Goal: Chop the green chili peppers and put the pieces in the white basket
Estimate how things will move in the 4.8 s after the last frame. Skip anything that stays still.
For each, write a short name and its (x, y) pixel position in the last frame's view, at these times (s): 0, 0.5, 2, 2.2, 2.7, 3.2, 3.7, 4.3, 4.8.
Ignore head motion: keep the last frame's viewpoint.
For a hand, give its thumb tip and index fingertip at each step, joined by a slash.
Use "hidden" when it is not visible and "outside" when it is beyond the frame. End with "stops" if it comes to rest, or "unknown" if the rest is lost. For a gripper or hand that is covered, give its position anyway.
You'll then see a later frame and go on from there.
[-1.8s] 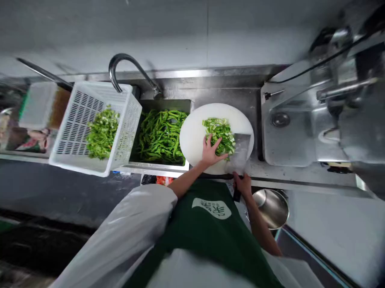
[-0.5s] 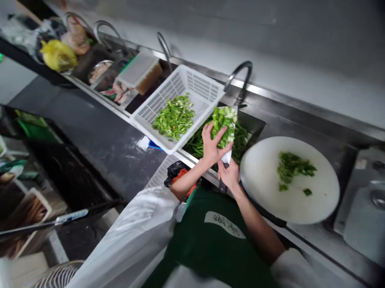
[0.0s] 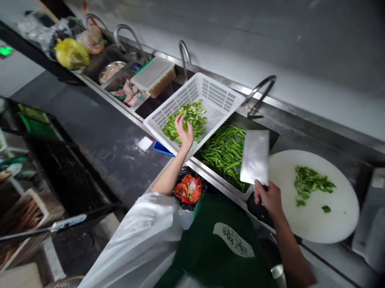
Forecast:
steel cleaver: (255, 162) hidden (333, 203) (317, 185) (212, 115) (268, 174) (327, 237) (318, 231) (323, 229)
small heap of chopped green chili: (312, 183) (312, 183) (320, 184) (300, 164) (195, 107) (193, 112) stops
left hand: (191, 121)/(189, 115) (287, 175)/(287, 162) (341, 205)/(349, 192) (330, 184)/(339, 168) (208, 105)/(201, 95) (225, 118)/(225, 114) (298, 185)/(299, 191) (352, 173)/(353, 176) (324, 179)/(325, 180)

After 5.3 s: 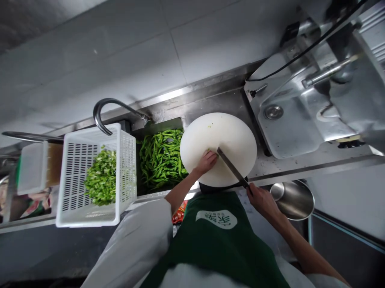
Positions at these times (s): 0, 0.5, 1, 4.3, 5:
steel cleaver: (233, 168) (230, 167) (249, 183) (232, 164) (246, 159)
bunch of whole green chilies: hidden hidden hidden (161, 140) (214, 146)
left hand: (216, 158)/(219, 158) (217, 157)/(218, 159) (218, 160)/(220, 152) (170, 145)/(169, 146) (206, 152)/(205, 146)
right hand: (247, 190)/(248, 191) (245, 186)/(246, 187) (265, 207)/(267, 211) (240, 180)/(240, 182) (250, 178)/(251, 178)

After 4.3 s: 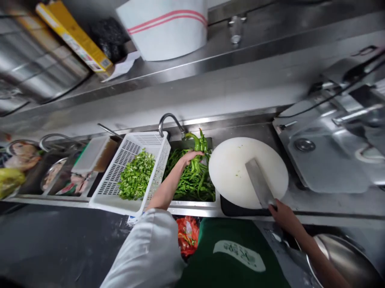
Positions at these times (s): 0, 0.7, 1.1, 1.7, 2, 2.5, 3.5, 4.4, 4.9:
steel cleaver: (260, 185) (277, 182) (279, 183) (281, 184) (281, 184) (281, 185) (282, 185) (286, 190) (285, 188)
bunch of whole green chilies: (199, 147) (243, 163) (246, 164) (248, 165) (248, 165) (242, 163) (242, 161) (232, 171) (236, 156)
left hand: (205, 153)/(203, 154) (235, 167)/(234, 162) (241, 167)/(238, 162) (239, 166)/(239, 161) (239, 167)/(241, 161) (232, 165)/(234, 158) (241, 161)/(245, 162) (233, 165)/(221, 158) (236, 160)/(236, 145)
right hand: (269, 204)/(269, 207) (283, 203)/(283, 204) (283, 204)/(283, 205) (283, 204)/(284, 206) (283, 204)/(283, 206) (283, 205)/(283, 206) (282, 205)/(284, 207) (289, 210)/(289, 213) (289, 210)/(289, 212)

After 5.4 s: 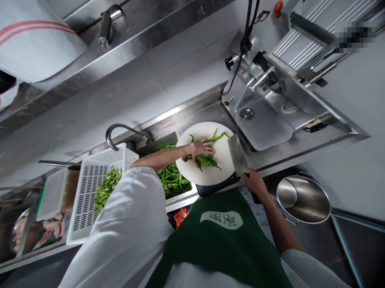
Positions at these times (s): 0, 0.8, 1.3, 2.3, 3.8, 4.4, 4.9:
steel cleaver: (239, 157) (237, 157) (239, 157) (238, 157) (190, 133) (190, 136) (190, 138)
bunch of whole green chilies: (206, 156) (207, 136) (205, 145) hidden hidden hidden hidden
green chili piece: hidden hidden hidden (181, 171) (185, 155) (190, 149) (148, 183)
left hand: (199, 163)/(213, 156) (207, 147)/(201, 138) (199, 134)/(195, 126) (186, 157)/(186, 157) (188, 156)/(187, 154) (192, 154)/(191, 151) (154, 179)/(152, 177)
right hand: (244, 173)/(245, 175) (242, 174)/(244, 175) (243, 174)/(244, 175) (242, 174)/(244, 175) (197, 143)/(199, 143) stops

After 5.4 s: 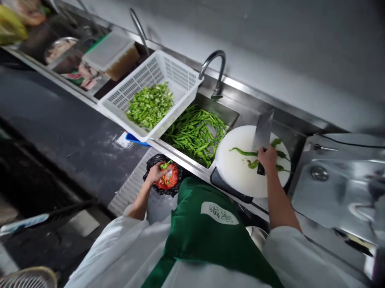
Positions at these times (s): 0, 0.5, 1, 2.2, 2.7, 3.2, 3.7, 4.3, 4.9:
steel cleaver: (263, 134) (296, 198) (263, 198) (270, 193) (271, 186) (270, 187) (275, 188) (273, 179) (270, 174)
wavy green chili: (280, 154) (280, 154) (280, 154) (280, 154) (280, 154) (277, 152) (263, 157) (261, 159) (261, 161)
long bent green chili: hidden (242, 169) (247, 171) (261, 177) stops
left hand: (170, 167)/(168, 163) (256, 177)/(257, 176) (255, 178)/(255, 178) (250, 163)/(250, 160) (245, 163)/(246, 162) (264, 158)/(265, 155) (247, 162)/(253, 160) stops
right hand: (264, 149)/(266, 150) (286, 217)/(284, 220) (263, 224)/(260, 226) (267, 215)/(265, 218) (268, 206)/(267, 209) (269, 206)/(267, 209) (271, 208)/(268, 211) (269, 196)/(266, 199) (265, 192)/(262, 193)

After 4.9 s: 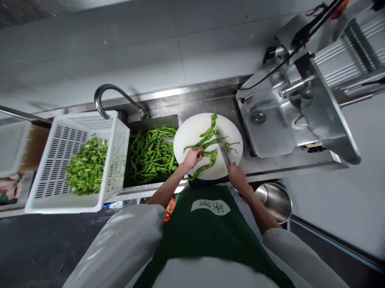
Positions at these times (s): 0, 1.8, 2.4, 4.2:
steel cleaver: (223, 149) (228, 140) (219, 134) (237, 149)
curved green chili: (211, 126) (205, 128) (207, 131) (203, 131)
green chili stems: (230, 146) (230, 146) (230, 146) (142, 221)
left hand: (200, 155)/(205, 150) (196, 136)/(201, 130) (196, 136)/(203, 133) (147, 213)/(138, 211)
right hand: (229, 166)/(230, 167) (237, 157)/(239, 160) (228, 147)/(229, 149) (240, 164)/(244, 166)

